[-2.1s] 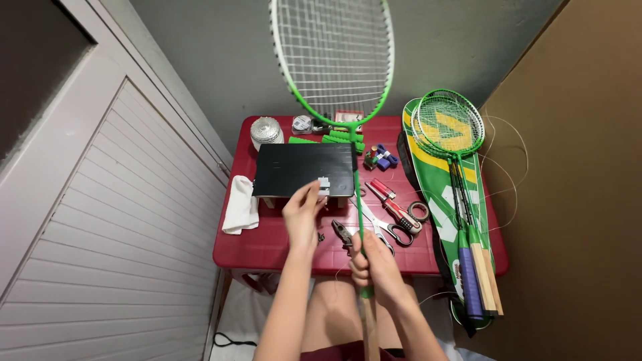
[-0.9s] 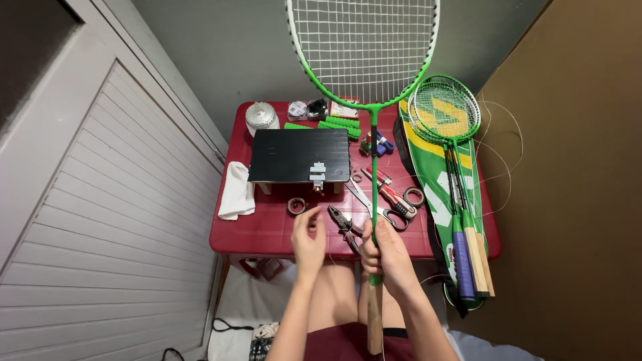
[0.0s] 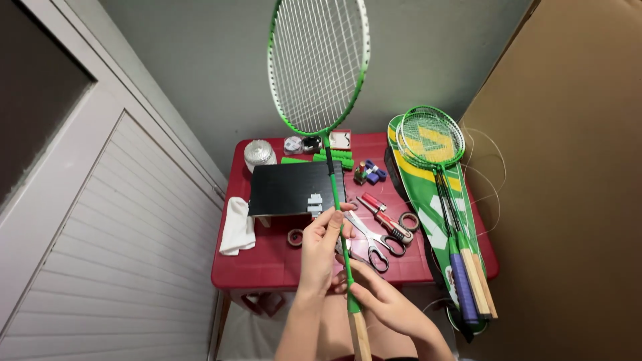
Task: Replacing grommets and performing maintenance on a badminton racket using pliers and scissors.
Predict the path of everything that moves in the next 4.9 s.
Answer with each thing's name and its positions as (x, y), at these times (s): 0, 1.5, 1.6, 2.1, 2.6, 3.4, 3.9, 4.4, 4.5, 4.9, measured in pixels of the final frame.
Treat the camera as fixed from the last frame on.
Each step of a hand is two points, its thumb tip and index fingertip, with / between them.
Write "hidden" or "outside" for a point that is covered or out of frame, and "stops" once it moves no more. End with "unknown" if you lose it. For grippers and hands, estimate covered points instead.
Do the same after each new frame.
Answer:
green and white badminton racket with wooden handle: (327, 148) (348, 138) (348, 137) (335, 136) (334, 135) (342, 143) (340, 146) (348, 150) (347, 150) (341, 150)
right hand: (351, 288)/(339, 263) (346, 294)/(340, 262) (355, 287)/(344, 256) (380, 210)/(369, 195) (350, 179)/(343, 169) (355, 180)/(351, 172) (351, 179)/(351, 169) (356, 180)/(355, 178) (355, 181)/(355, 178) (351, 180)/(350, 172)

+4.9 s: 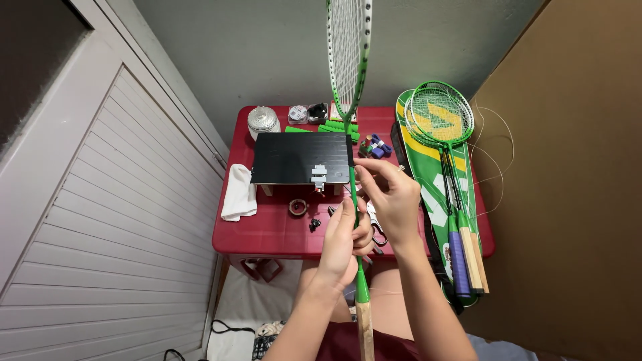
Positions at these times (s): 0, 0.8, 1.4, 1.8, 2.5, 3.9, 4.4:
green and white badminton racket with wooden handle: (348, 136) (360, 132) (351, 134) (359, 131) (337, 125) (337, 122) (348, 122)
black-handled scissors: (373, 221) (373, 221) (373, 221) (373, 221) (373, 221) (488, 233) (500, 183)
left hand: (344, 199)/(363, 210) (355, 197)/(364, 211) (349, 198)/(360, 213) (353, 197)/(365, 212) (331, 185)/(342, 200) (328, 188)/(338, 209) (339, 190)/(347, 210)
right hand: (358, 170)/(357, 161) (367, 159)/(369, 161) (360, 167)/(363, 153) (365, 165)/(365, 157) (379, 230)/(390, 218) (497, 237)/(506, 217) (509, 205)/(532, 177)

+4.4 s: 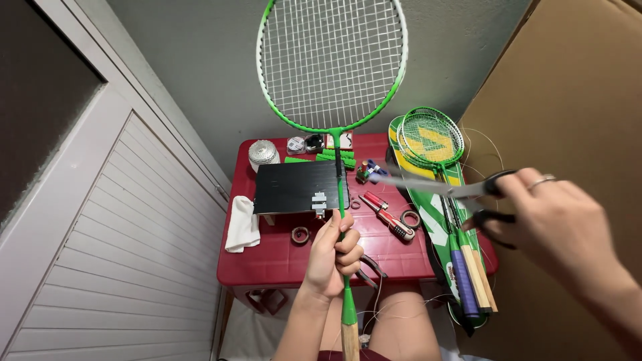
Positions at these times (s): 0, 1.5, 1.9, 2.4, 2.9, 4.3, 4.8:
green and white badminton racket with wooden handle: (337, 148) (331, 149) (334, 149) (333, 147) (335, 149) (320, 149) (312, 150)
black-handled scissors: (456, 193) (411, 172) (418, 168) (420, 164) (421, 163) (384, 235) (384, 235)
left hand: (333, 212)/(341, 230) (328, 215)/(335, 235) (329, 215)/(337, 234) (328, 213)/(337, 233) (329, 215)/(339, 235) (320, 217)/(333, 237) (318, 213)/(338, 226)
right hand: (492, 216)/(507, 188) (442, 185)/(458, 159) (457, 173)/(474, 158) (457, 169)/(480, 149) (462, 157)/(483, 146) (389, 257)/(405, 243) (399, 261)/(412, 248)

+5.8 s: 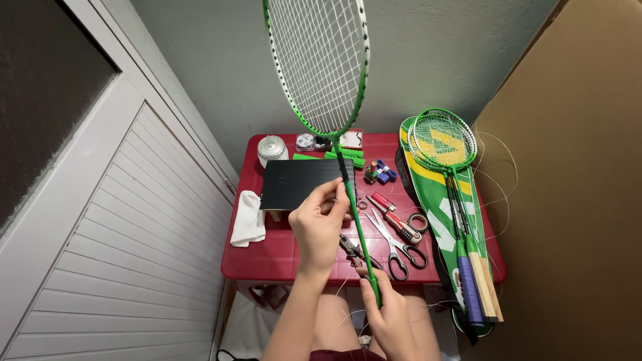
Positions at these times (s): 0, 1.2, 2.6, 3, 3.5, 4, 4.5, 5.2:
green and white badminton racket with wooden handle: (339, 153) (332, 154) (326, 157) (335, 153) (331, 157) (334, 160) (340, 150) (330, 159)
left hand: (343, 189)/(341, 179) (343, 183)/(339, 192) (332, 180)/(328, 188) (334, 184)/(337, 178) (339, 183)/(336, 193) (335, 183)/(336, 190) (341, 178)/(345, 180) (330, 179)/(328, 186)
right hand: (364, 283)/(362, 270) (372, 290)/(358, 286) (371, 283)/(355, 283) (380, 279)/(364, 288) (379, 279)/(360, 285) (378, 288)/(380, 301) (377, 270)/(353, 268) (361, 274)/(347, 250)

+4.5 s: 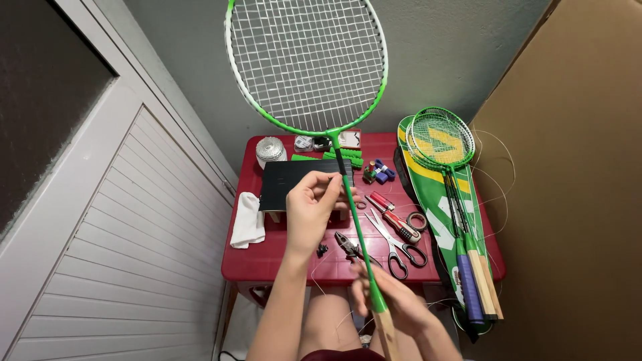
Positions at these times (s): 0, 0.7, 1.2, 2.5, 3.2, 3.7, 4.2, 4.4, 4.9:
green and white badminton racket with wooden handle: (338, 150) (328, 159) (339, 157) (331, 171) (343, 167) (338, 172) (337, 175) (344, 172) (345, 174)
left hand: (339, 179)/(343, 180) (328, 180)/(326, 186) (303, 182)/(335, 178) (337, 195)/(333, 199) (329, 193)/(338, 183) (343, 196)/(344, 201) (341, 194)/(333, 199) (336, 193)/(340, 195) (344, 198)/(349, 199)
right hand: (377, 270)/(353, 269) (361, 275)/(347, 251) (371, 266)/(349, 255) (368, 271)/(359, 254) (380, 270)/(356, 267) (377, 270)/(361, 257) (381, 276)/(360, 266) (381, 276)/(361, 268) (371, 273)/(362, 261)

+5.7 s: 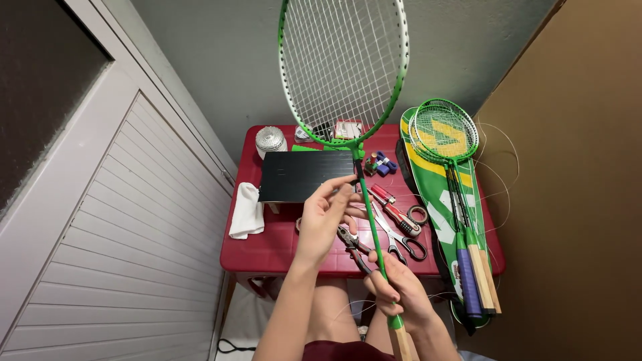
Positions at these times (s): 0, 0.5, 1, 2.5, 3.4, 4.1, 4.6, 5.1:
green and white badminton racket with wooden handle: (358, 161) (351, 165) (335, 172) (355, 179) (354, 183) (373, 173) (369, 174) (368, 182)
left hand: (346, 189)/(355, 178) (356, 197)/(349, 181) (336, 192)/(338, 193) (358, 203)/(352, 184) (354, 198)/(354, 203) (377, 215)/(396, 220) (354, 211)/(363, 230) (354, 225)/(359, 244)
right hand: (390, 257)/(372, 258) (383, 261)/(362, 261) (366, 266)/(358, 251) (380, 272)/(366, 256) (387, 275)/(369, 267) (385, 261)/(370, 265) (374, 204)/(374, 175) (368, 211)/(364, 205)

